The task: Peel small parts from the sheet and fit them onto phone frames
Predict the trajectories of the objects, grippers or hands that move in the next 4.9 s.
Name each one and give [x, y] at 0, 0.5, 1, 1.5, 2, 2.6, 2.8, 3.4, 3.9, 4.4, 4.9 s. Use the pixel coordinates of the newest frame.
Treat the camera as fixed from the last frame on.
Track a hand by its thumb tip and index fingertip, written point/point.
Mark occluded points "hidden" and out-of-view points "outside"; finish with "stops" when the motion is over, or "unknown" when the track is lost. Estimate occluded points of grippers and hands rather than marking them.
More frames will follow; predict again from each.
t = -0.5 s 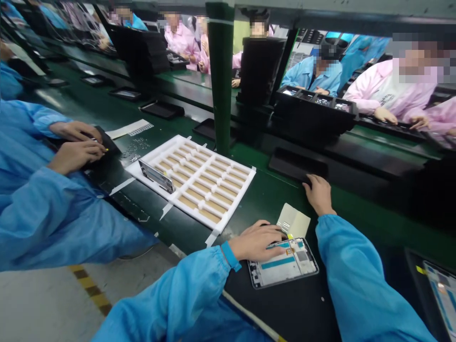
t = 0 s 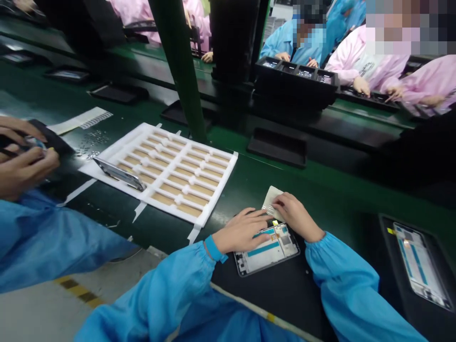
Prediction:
phone frame with blue strips: [266, 249] [268, 252] [270, 259] [282, 261] [288, 259] [287, 258] [287, 258] [255, 249] [254, 251] [263, 259] [259, 262]
small cream backing sheet: [275, 200] [277, 207] [283, 207] [283, 207] [283, 207] [283, 207] [283, 207] [283, 207] [276, 208] [280, 206] [280, 206]
left hand: [273, 239]/[270, 234] [274, 242]/[271, 236] [267, 252]/[264, 249] [275, 258]/[277, 257] [277, 254]/[277, 251] [279, 254]/[279, 248] [270, 256]/[280, 254] [263, 233]/[266, 233] [262, 234]/[265, 233] [259, 251]/[268, 249] [248, 262]/[255, 258]
right hand: [275, 205]/[274, 209] [278, 200]/[279, 203] [304, 228]/[304, 223] [283, 255]/[283, 257] [295, 258]/[294, 262] [298, 262]/[284, 256] [297, 262]/[285, 258] [268, 207]/[264, 210] [274, 198]/[274, 201] [293, 244]/[293, 237] [269, 263]/[265, 257]

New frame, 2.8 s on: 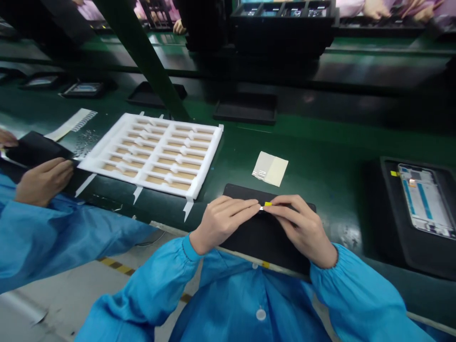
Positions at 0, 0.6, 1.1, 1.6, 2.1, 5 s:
phone frame with blue strips: [262, 208] [243, 210] [245, 212] [246, 214] [238, 216] [104, 163]
left hand: [251, 211]/[261, 208] [251, 195]/[254, 195] [250, 196]/[254, 196] [241, 209]/[251, 207] [230, 219]/[236, 214] [193, 194]/[202, 184]
right hand: [279, 213]/[264, 210] [257, 172]/[254, 176] [259, 161]/[262, 165] [265, 194]/[270, 189] [246, 215]/[241, 211] [396, 196]/[419, 199]

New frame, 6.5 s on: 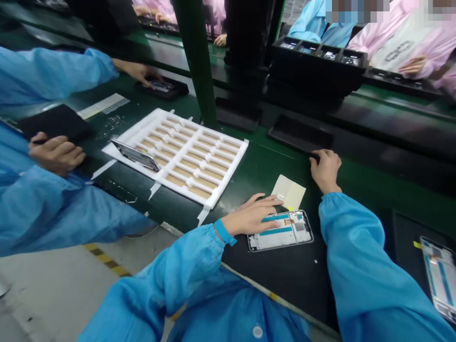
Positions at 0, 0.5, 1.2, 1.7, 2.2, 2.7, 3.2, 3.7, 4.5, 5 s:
phone frame with blue strips: [280, 230] [278, 231] [278, 235] [281, 239] [291, 242] [294, 239] [264, 240] [252, 235] [255, 232] [277, 248]
left hand: [282, 227]/[279, 221] [281, 227]/[278, 220] [283, 232]/[276, 226] [284, 241]/[289, 233] [289, 238]/[289, 237] [290, 240]/[295, 236] [275, 227]/[279, 226] [261, 224]/[265, 224] [264, 223]/[269, 223] [273, 245]/[279, 240]
right hand: [311, 157]/[311, 156] [283, 195]/[281, 198] [296, 188]/[296, 191] [301, 243]/[303, 239] [309, 248]/[312, 251] [314, 255]/[298, 241] [278, 196]/[277, 198] [275, 196]/[273, 199] [289, 206]/[288, 208] [293, 248]/[310, 241]

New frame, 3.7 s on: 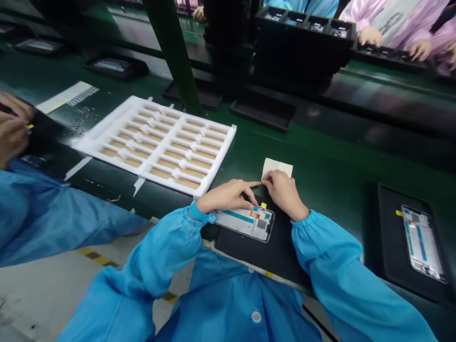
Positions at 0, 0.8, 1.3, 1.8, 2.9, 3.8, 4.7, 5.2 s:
phone frame with blue strips: [244, 220] [247, 217] [267, 229] [261, 224] [260, 224] [260, 225] [260, 229] [259, 230]
left hand: [252, 208]/[256, 208] [255, 208]/[260, 207] [264, 227]/[270, 222] [254, 225]/[257, 224] [253, 227]/[258, 226] [254, 227]/[258, 225] [251, 231]/[257, 230] [251, 231]/[257, 231]
right hand: [266, 180]/[264, 183] [279, 188]/[278, 190] [283, 227]/[299, 219] [266, 226]/[274, 219] [270, 238]/[257, 228] [266, 229]/[262, 228] [264, 232]/[259, 232] [264, 236]/[256, 232]

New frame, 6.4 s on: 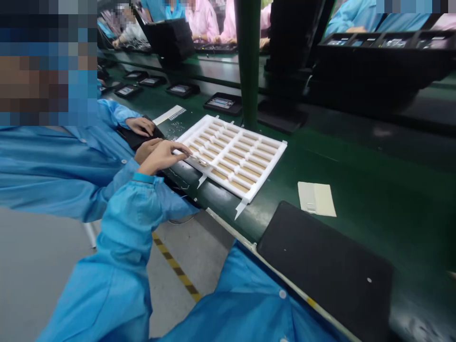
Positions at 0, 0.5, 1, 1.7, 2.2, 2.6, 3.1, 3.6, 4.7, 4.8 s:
phone frame with blue strips: [191, 158] [188, 155] [201, 151] [201, 151] [201, 151] hidden hidden hidden hidden hidden
phone frame with blue strips: hidden hidden outside [438, 262] [341, 239] [310, 226] [305, 230] [307, 235] [360, 243] [359, 243]
shallow black tray: outside outside outside outside outside [341, 138] [337, 128] stops
left hand: [194, 156]/[190, 154] [193, 143]/[184, 142] [261, 186]/[269, 180] [404, 244]/[381, 231] [332, 229]/[332, 217] [324, 232]/[315, 228] [322, 245]/[313, 233] [323, 245]/[316, 232] [328, 246]/[339, 247] [327, 244]/[336, 243]

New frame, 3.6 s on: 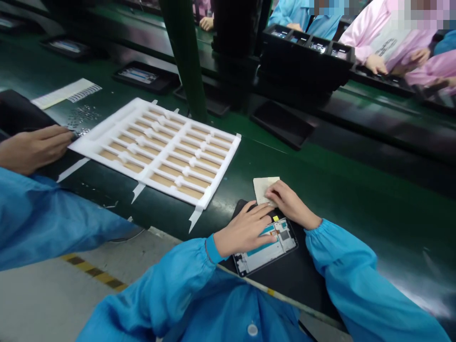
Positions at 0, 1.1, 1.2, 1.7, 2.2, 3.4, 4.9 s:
phone frame with blue strips: [265, 247] [292, 244] [291, 242] [290, 240] [284, 238] [254, 227] [272, 242]
left hand: [279, 240]/[273, 226] [284, 247]/[292, 245] [282, 244]/[290, 241] [284, 245]/[283, 241] [271, 247]/[286, 242] [262, 216]/[267, 217] [273, 240]/[282, 238]
right hand: [268, 192]/[269, 197] [301, 248]/[304, 246] [302, 246]/[305, 243] [304, 245]/[306, 249] [305, 249]/[290, 242] [272, 192]/[270, 195] [300, 230]/[308, 228]

